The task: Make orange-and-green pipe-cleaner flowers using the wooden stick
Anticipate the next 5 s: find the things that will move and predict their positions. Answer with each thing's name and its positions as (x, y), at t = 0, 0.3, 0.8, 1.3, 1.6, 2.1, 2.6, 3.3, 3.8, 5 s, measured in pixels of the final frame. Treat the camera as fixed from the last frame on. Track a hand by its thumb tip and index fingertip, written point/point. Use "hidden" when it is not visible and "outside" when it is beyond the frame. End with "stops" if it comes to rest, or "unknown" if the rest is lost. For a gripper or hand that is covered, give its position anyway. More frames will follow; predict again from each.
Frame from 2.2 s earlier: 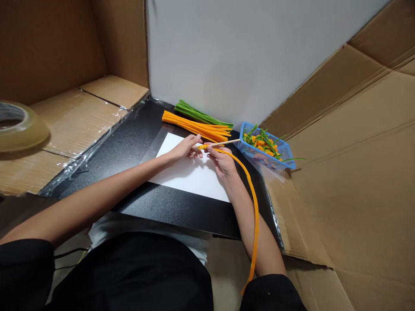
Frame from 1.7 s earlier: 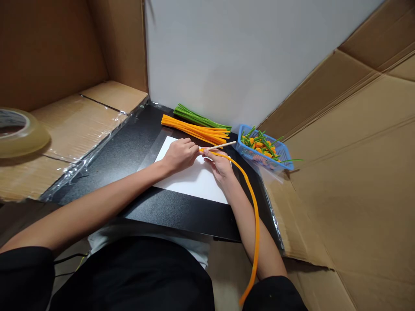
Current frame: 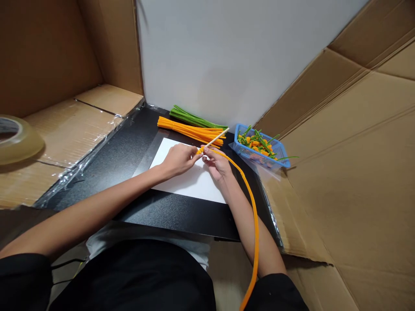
orange pipe cleaner: (255, 211) (255, 211) (256, 211) (256, 210) (256, 209) (256, 208) (253, 208) (256, 209) (255, 205) (255, 181)
left hand: (203, 155)/(196, 161) (206, 156)/(201, 165) (208, 152)/(210, 163) (205, 147)/(203, 162) (206, 150)/(203, 161) (203, 146)/(202, 157) (201, 153)/(199, 150) (205, 154)/(201, 156) stops

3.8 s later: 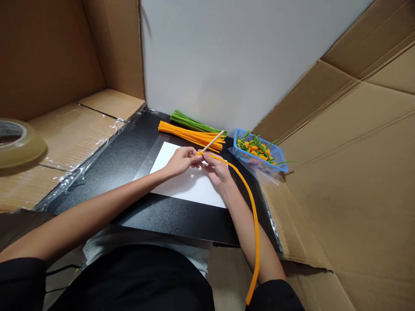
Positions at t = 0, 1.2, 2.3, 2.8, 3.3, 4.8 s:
orange pipe cleaner: (254, 209) (254, 186) (240, 162) (235, 162) (239, 165) (232, 159)
left hand: (206, 157)/(199, 160) (205, 159)/(200, 159) (206, 158)/(200, 155) (201, 158)/(197, 156) (205, 160)/(196, 156) (207, 160)/(199, 146)

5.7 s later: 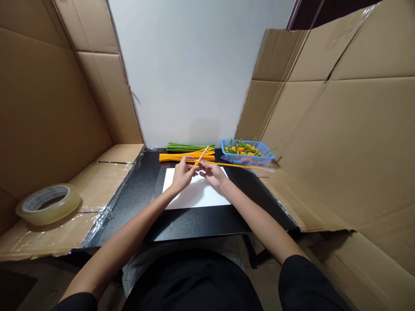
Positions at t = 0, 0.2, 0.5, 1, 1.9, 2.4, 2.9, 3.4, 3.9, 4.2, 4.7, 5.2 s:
orange pipe cleaner: (230, 165) (230, 169) (218, 163) (224, 163) (223, 162) (217, 161) (224, 160) (224, 160) (225, 163) (216, 163) (214, 159) (221, 162)
left hand: (201, 166)/(194, 160) (203, 166)/(197, 160) (201, 166)/(202, 160) (200, 168)/(195, 170) (205, 170)/(198, 171) (203, 174)/(199, 176) (206, 171)/(199, 172) (200, 160)/(199, 169) (195, 160)/(194, 169) (195, 161)/(193, 171) (200, 160)/(198, 169) (200, 160)/(199, 168)

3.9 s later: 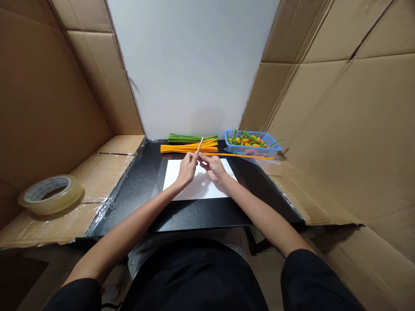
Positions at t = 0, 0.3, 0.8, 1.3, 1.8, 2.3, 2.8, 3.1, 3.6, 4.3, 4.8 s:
orange pipe cleaner: (228, 155) (219, 154) (217, 150) (225, 153) (229, 153) (232, 152) (231, 154) (227, 153) (219, 152) (226, 154) (222, 150)
left hand: (197, 151)/(196, 161) (197, 152)/(195, 162) (202, 151)/(200, 160) (202, 151)/(201, 160) (199, 148)/(199, 162) (200, 148)/(201, 162) (203, 160)/(199, 154) (205, 157)/(200, 154) (206, 159)/(201, 152) (201, 159)/(196, 152) (203, 158)/(195, 150)

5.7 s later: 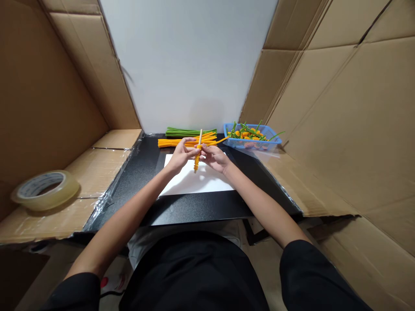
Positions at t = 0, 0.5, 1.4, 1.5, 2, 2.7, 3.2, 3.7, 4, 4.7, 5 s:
orange pipe cleaner: (207, 146) (222, 141) (215, 141) (217, 142) (222, 144) (220, 143) (214, 143) stops
left hand: (202, 149)/(195, 141) (204, 153)/(195, 146) (203, 147)/(194, 142) (203, 148)/(194, 143) (199, 145)/(192, 148) (205, 151)/(194, 146) (201, 145)/(190, 141) (201, 145)/(196, 144) (201, 148)/(194, 146) (197, 148)/(193, 150) (201, 146)/(195, 151)

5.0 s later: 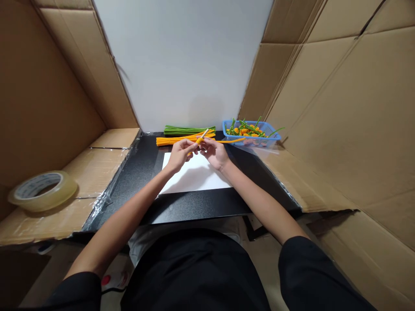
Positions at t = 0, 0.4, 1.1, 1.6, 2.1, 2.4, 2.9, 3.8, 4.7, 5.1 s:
thin wooden stick: (198, 143) (198, 144) (200, 144) (202, 148) (203, 150) (203, 150) (203, 156) (193, 143) (191, 150) (192, 143)
orange pipe cleaner: (211, 142) (210, 141) (204, 139) (205, 143) (206, 145) (206, 146) (207, 146) (202, 140) (196, 149) (199, 143)
left hand: (199, 144)/(193, 149) (200, 144)/(196, 146) (202, 145)/(196, 150) (203, 150)/(195, 153) (204, 154)/(204, 148) (205, 154)/(204, 148) (204, 158)/(204, 158) (198, 143)/(191, 148) (191, 152)/(191, 153) (196, 143)/(188, 146)
right hand: (204, 140)/(202, 139) (201, 140)/(200, 139) (204, 139)/(203, 140) (203, 149)/(204, 145) (205, 151)/(206, 146) (202, 153)/(204, 149) (203, 151)/(205, 148) (201, 140)/(202, 141) (196, 150)/(196, 150) (203, 139)/(204, 139)

